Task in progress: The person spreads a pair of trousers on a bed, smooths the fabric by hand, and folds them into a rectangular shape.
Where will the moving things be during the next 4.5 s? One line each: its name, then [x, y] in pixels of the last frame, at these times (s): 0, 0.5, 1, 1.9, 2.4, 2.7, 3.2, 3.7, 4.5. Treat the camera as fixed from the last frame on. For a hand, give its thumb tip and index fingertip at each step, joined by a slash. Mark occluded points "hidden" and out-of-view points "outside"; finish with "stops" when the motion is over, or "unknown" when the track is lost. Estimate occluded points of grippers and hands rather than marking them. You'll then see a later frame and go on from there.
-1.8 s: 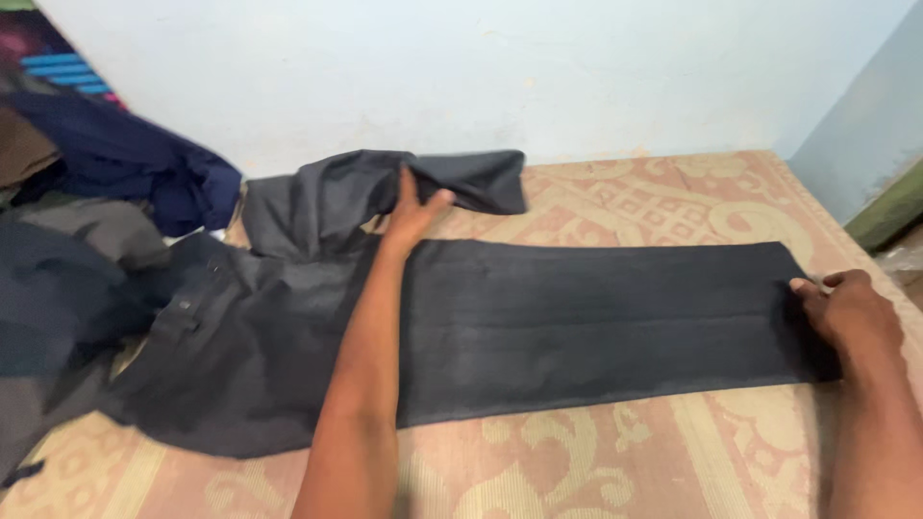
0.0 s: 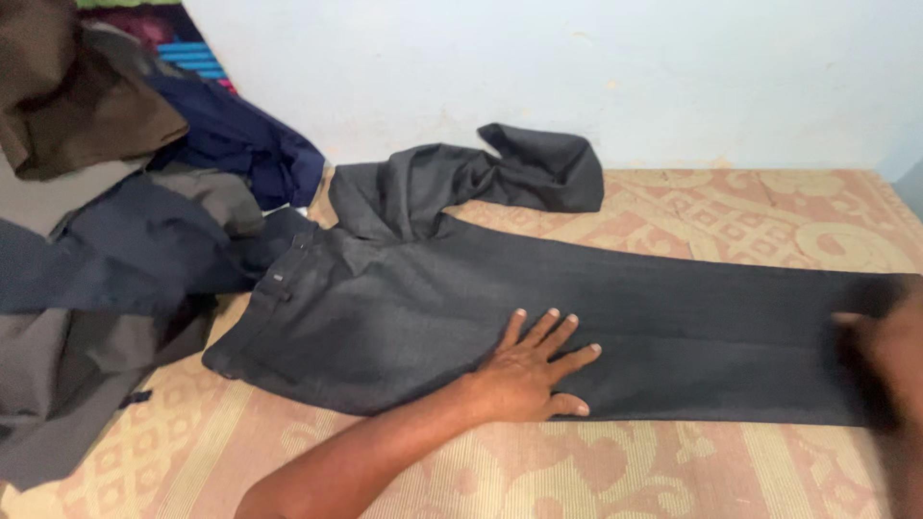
dark gray trousers: [534, 320] [524, 306] [514, 306] [518, 311] [516, 313] [513, 314] [515, 319] [518, 319] [526, 319]
left hand: [583, 410]/[592, 348] [315, 233]/[303, 228] [322, 231]/[311, 211] [262, 227]/[251, 241] [272, 244]/[261, 239] [405, 263]/[401, 234] [495, 269]/[475, 227] [504, 269]/[481, 228] [354, 302]/[313, 289]
right hand: [799, 328]/[851, 296] [526, 388]/[526, 298] [483, 385]/[479, 294] [483, 391]/[480, 297] [484, 392]/[483, 298] [485, 394]/[484, 299] [482, 395]/[482, 297] [620, 300]/[655, 249] [560, 395]/[557, 304]

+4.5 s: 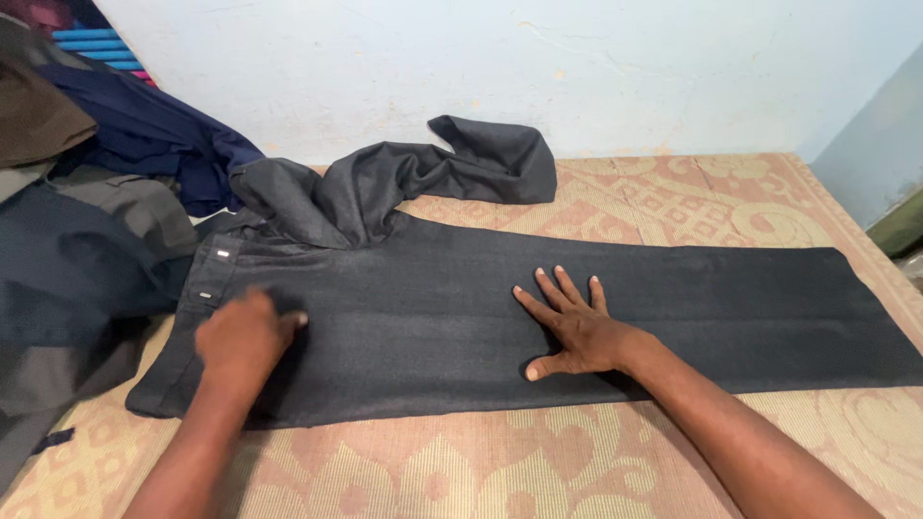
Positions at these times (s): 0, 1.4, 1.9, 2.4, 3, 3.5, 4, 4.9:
left hand: [307, 308]/[260, 299] [481, 265]/[469, 233] [452, 287]/[444, 248] [191, 268]/[181, 268] [218, 279]/[190, 272] [195, 267]/[177, 282] [289, 215]/[283, 202] [386, 236]/[363, 244]
right hand: [526, 382]/[517, 292] [711, 284]/[750, 244] unknown

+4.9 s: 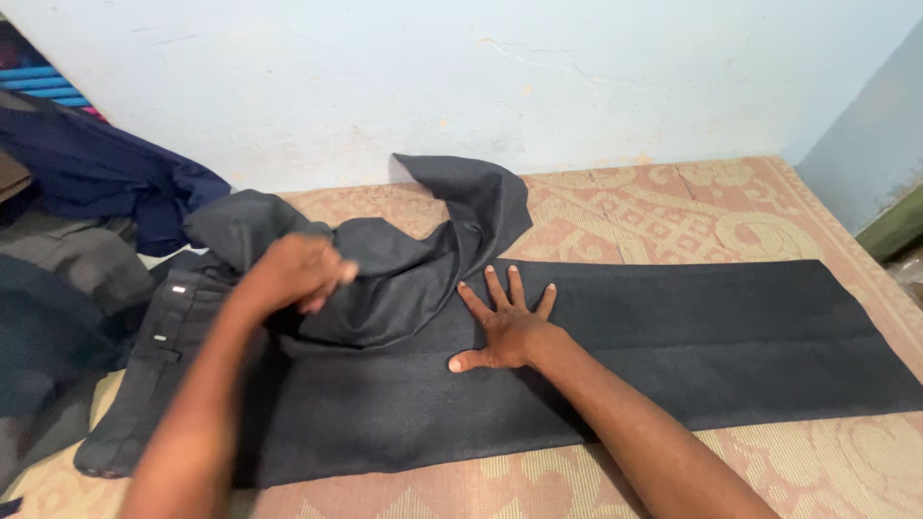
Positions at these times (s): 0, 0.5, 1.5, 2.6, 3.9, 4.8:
left hand: [353, 275]/[330, 283] [470, 205]/[468, 204] [234, 260]/[210, 212] [213, 305]/[175, 297] [257, 238]/[237, 221] [157, 291]/[158, 284]
right hand: [451, 374]/[464, 286] [454, 372]/[465, 283] [511, 255]/[515, 233] [470, 288]/[478, 260] [499, 264]/[502, 258] [489, 272]/[499, 256]

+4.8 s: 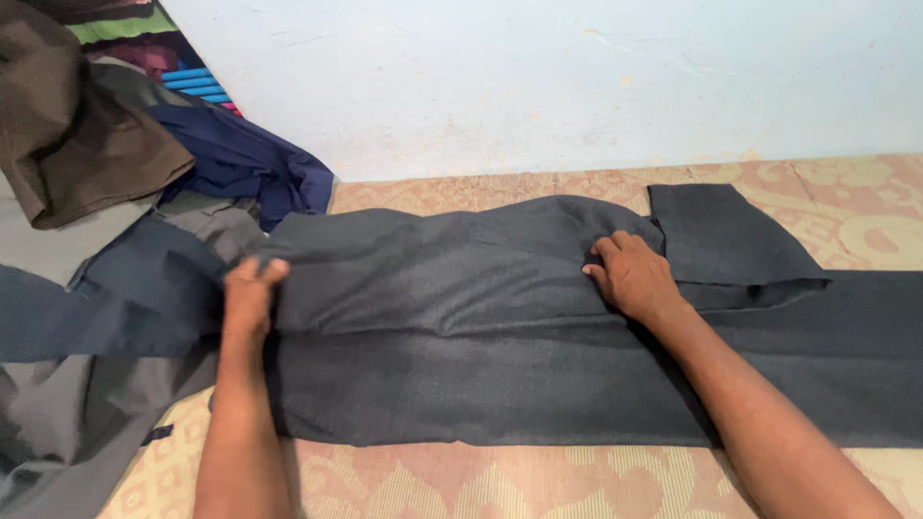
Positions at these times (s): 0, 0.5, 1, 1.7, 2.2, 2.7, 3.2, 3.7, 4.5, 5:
dark gray trousers: [548, 329] [534, 329] [530, 328] [516, 335] [507, 341] [511, 345] [534, 348] [533, 348] [531, 342] [527, 339]
left hand: [285, 264]/[285, 258] [263, 267]/[268, 254] [258, 269]/[258, 267] [263, 289]/[253, 294] [226, 352]/[213, 333] [203, 336]/[198, 337] [518, 331]/[529, 279] [538, 326]/[533, 321] [522, 354]/[514, 318] [509, 336]/[505, 326]
right hand: [586, 268]/[597, 252] [539, 264]/[547, 238] [500, 241]/[501, 232] [473, 326]/[485, 314] [456, 423]/[459, 407] [460, 435]/[451, 419] [485, 435]/[489, 414] [670, 304]/[677, 286] [785, 280]/[821, 263] [811, 264]/[837, 257]

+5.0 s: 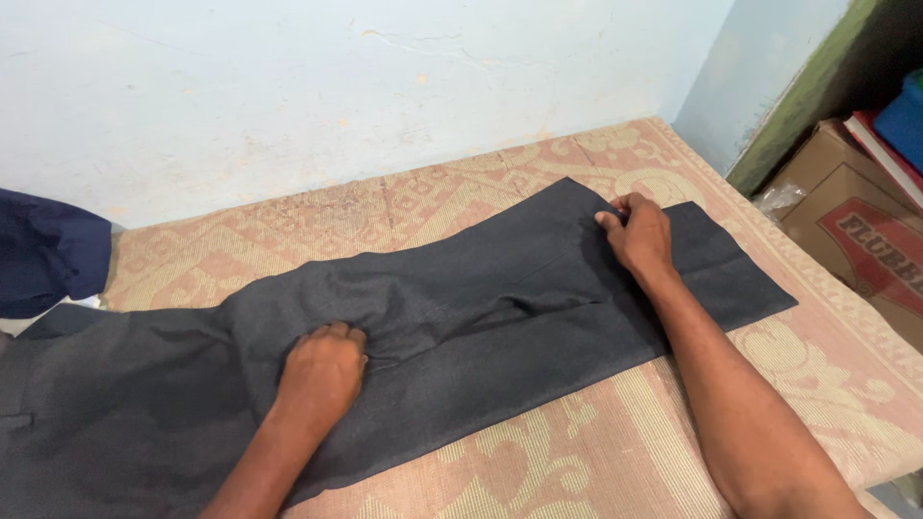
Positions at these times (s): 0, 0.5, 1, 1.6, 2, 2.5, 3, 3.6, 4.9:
left hand: [361, 357]/[355, 347] [308, 313]/[301, 312] [267, 304]/[267, 294] [429, 465]/[437, 440] [430, 464]/[436, 441] [429, 454]/[433, 440] [409, 385]/[401, 364] [235, 285]/[230, 298] [465, 450]/[462, 434]
right hand: [600, 218]/[617, 208] [660, 194]/[666, 149] [711, 161]/[706, 160] [690, 235]/[706, 239] [720, 214]/[740, 217] [744, 208]/[751, 187] [707, 258]/[694, 229] [745, 213]/[734, 216] [719, 243]/[739, 235]

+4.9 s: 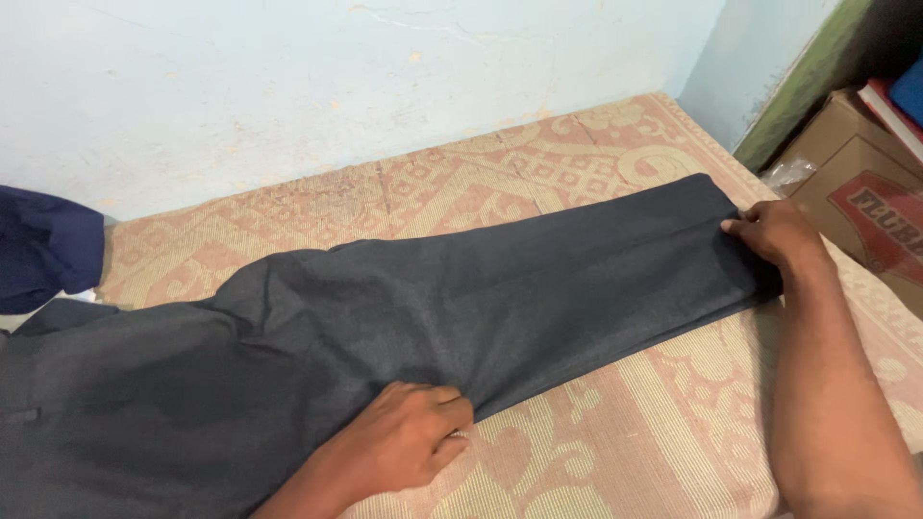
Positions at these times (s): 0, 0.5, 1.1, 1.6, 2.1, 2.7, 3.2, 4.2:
dark gray trousers: [375, 343] [375, 349] [371, 343] [402, 342] [404, 340] [405, 340] [403, 336] [384, 347]
left hand: [466, 442]/[463, 426] [454, 374]/[439, 360] [445, 333]/[421, 323] [402, 266]/[380, 238] [384, 266]/[368, 253] [385, 260]/[381, 239] [557, 407]/[573, 384] [531, 399]/[568, 385]
right hand: [725, 226]/[746, 218] [724, 230]/[746, 226] [732, 225]/[753, 219] [742, 225]/[759, 225] [743, 212]/[762, 221] [753, 240]/[780, 238] [765, 246]/[778, 235] [619, 271]/[647, 214]

